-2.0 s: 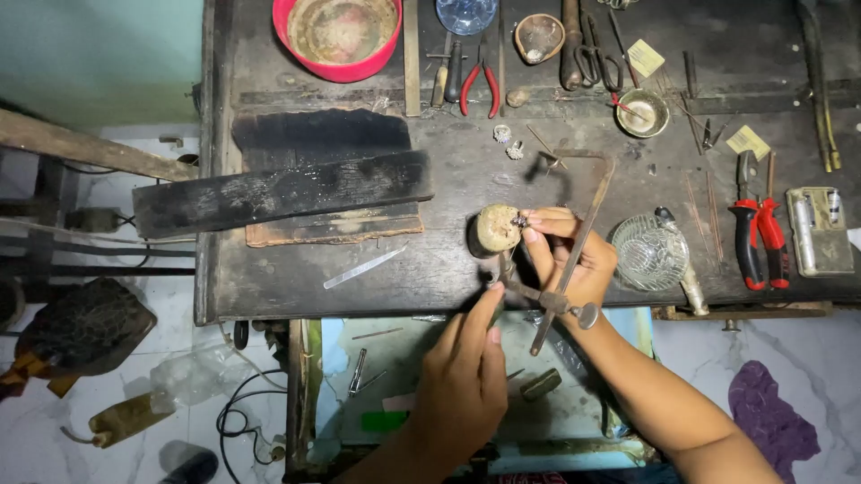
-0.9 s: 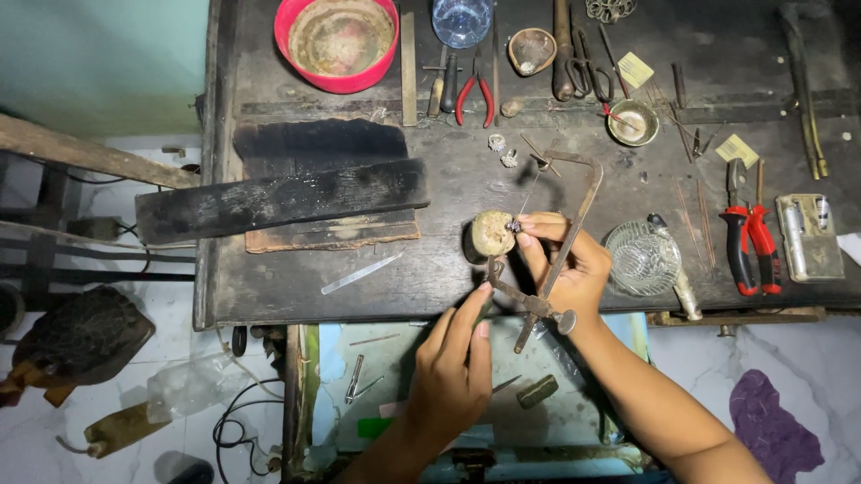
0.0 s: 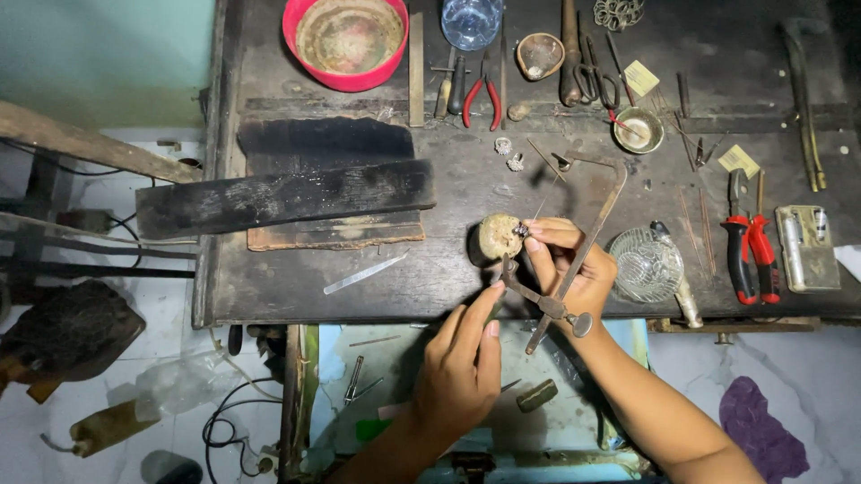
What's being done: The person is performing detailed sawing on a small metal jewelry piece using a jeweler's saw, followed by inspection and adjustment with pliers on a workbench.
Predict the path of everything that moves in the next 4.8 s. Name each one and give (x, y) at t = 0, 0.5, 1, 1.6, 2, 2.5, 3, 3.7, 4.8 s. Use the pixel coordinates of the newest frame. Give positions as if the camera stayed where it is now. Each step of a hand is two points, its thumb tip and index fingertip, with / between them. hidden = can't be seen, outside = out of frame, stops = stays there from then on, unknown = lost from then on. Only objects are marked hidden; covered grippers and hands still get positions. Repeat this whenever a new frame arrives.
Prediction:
jeweler's saw: (579, 259) (576, 259) (571, 263) (568, 276) (574, 274) (575, 273) (569, 283) (574, 274) (565, 293)
left hand: (488, 323)/(499, 285) (486, 324)/(498, 285) (486, 332)/(494, 289) (475, 342)/(485, 303) (480, 337)/(489, 298) (482, 342)/(493, 303) (476, 354)/(487, 315) (482, 343)/(491, 301) (472, 365)/(479, 325)

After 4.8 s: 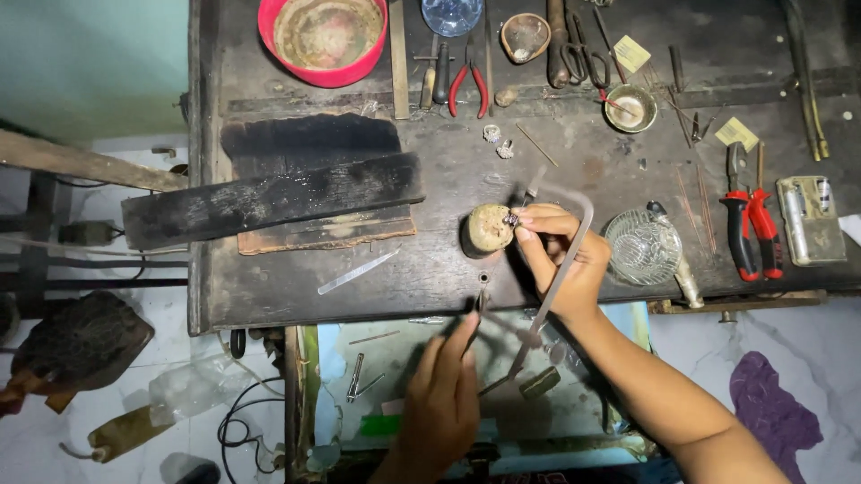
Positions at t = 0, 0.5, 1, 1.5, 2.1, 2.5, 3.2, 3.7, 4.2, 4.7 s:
jeweler's saw: (558, 280) (557, 277) (557, 278) (556, 278) (551, 288) (552, 282) (486, 269) (449, 240) stops
left hand: (467, 357)/(472, 317) (464, 352)/(473, 312) (465, 352)/(473, 313) (465, 351)/(473, 313) (461, 362)/(467, 326) (460, 354)/(468, 317) (455, 352)/(463, 314) (456, 335)/(467, 305) (450, 340)/(463, 310) (450, 339)/(463, 309)

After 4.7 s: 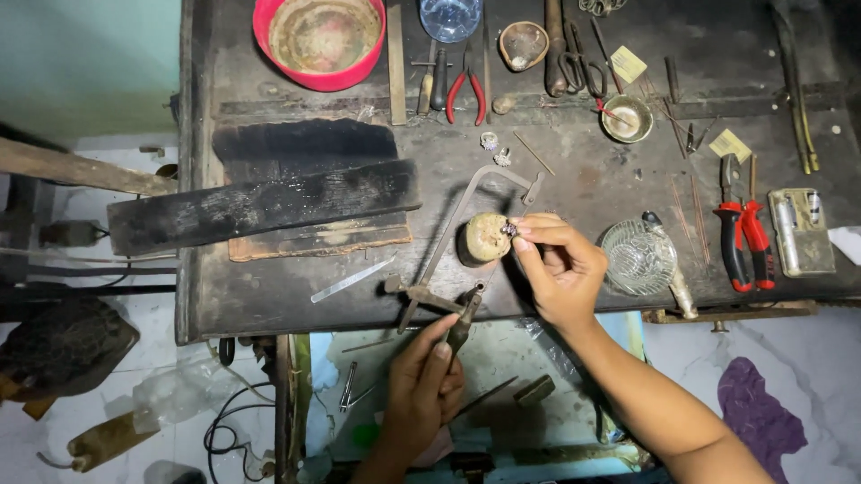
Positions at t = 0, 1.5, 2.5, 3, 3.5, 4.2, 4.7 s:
jeweler's saw: (441, 245) (413, 253) stops
small metal jewelry piece: (509, 230) (513, 228) (569, 272) (564, 269) (572, 302) (573, 294) (533, 224)
left hand: (447, 348)/(459, 317) (431, 350)/(438, 315) stops
right hand: (519, 237)/(521, 240) (520, 238)/(539, 238) (585, 275)/(588, 272) (569, 287)/(586, 284) (552, 315)/(611, 307) (564, 308)/(608, 291) (545, 231)/(542, 213)

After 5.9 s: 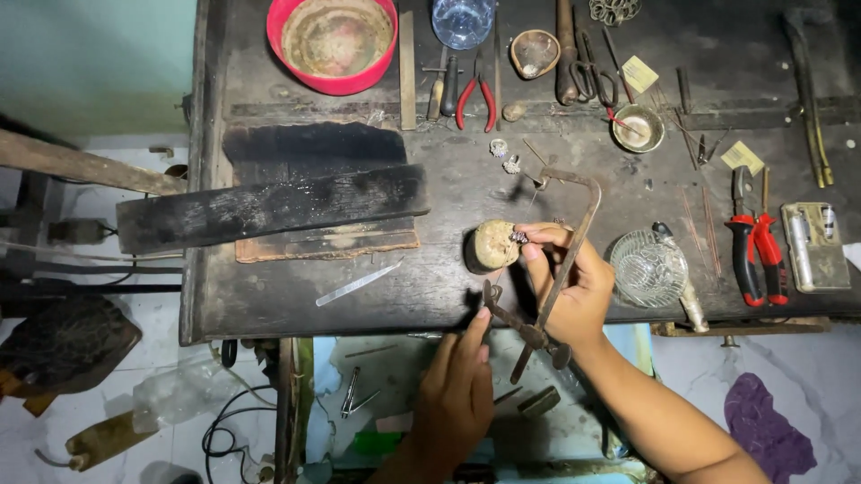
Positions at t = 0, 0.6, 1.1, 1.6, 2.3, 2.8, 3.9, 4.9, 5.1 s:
jeweler's saw: (562, 277) (561, 277) (575, 272) (578, 271) (582, 270) (576, 277) (563, 288) (573, 285) (563, 307)
left hand: (482, 353)/(486, 316) (484, 350)/(487, 311) (491, 348)/(496, 305) (494, 343)/(498, 301) (492, 338)/(498, 300) (488, 348)/(494, 307) (480, 364)/(485, 321) (484, 353)/(492, 313) (475, 377)/(480, 338)

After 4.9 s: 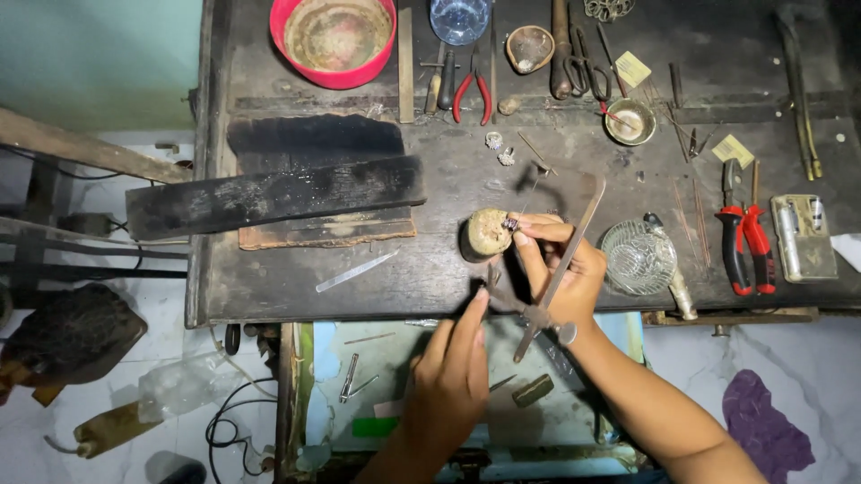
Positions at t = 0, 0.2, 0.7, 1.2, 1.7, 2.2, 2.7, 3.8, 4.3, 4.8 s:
jeweler's saw: (562, 269) (552, 290) (565, 267) (558, 281) (550, 295) (556, 286) (562, 268) (555, 285) (544, 280) (496, 267)
left hand: (477, 335)/(484, 296) (468, 358)/(473, 320) (476, 336)/(484, 297) (468, 355)/(476, 317) (463, 367)/(469, 332) (469, 353)/(477, 314) (473, 337)/(478, 298) (467, 352)/(473, 316) (460, 356)/(466, 320) (461, 348)/(468, 310)

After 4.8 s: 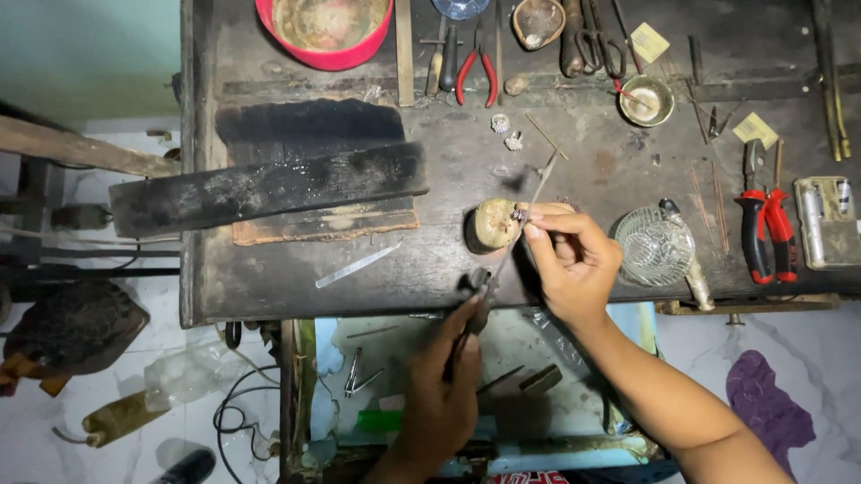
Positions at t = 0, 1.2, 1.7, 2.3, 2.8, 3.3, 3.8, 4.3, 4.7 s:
jeweler's saw: (506, 258) (455, 224) (414, 240) (412, 240) (411, 238) (394, 230) (467, 308) (597, 257) (584, 250)
small metal jewelry piece: (519, 215) (520, 215) (519, 215) (618, 261) (626, 275) (598, 287) (554, 239) (523, 212) (522, 214)
left hand: (471, 344)/(476, 304) (459, 329)/(474, 298) (428, 346)/(440, 318) (431, 332)/(441, 303) (432, 331)/(439, 302) (420, 327)/(429, 293) (456, 369)/(445, 331) (500, 335)/(501, 298) (490, 326)/(493, 288)
right hand: (531, 227)/(536, 227) (531, 225)/(536, 228) (530, 225)/(537, 226) (620, 278)/(655, 280) (630, 293)/(657, 289) (614, 295)/(618, 288) (571, 246)/(570, 237) (537, 222)/(539, 215) (534, 221)/(537, 217)

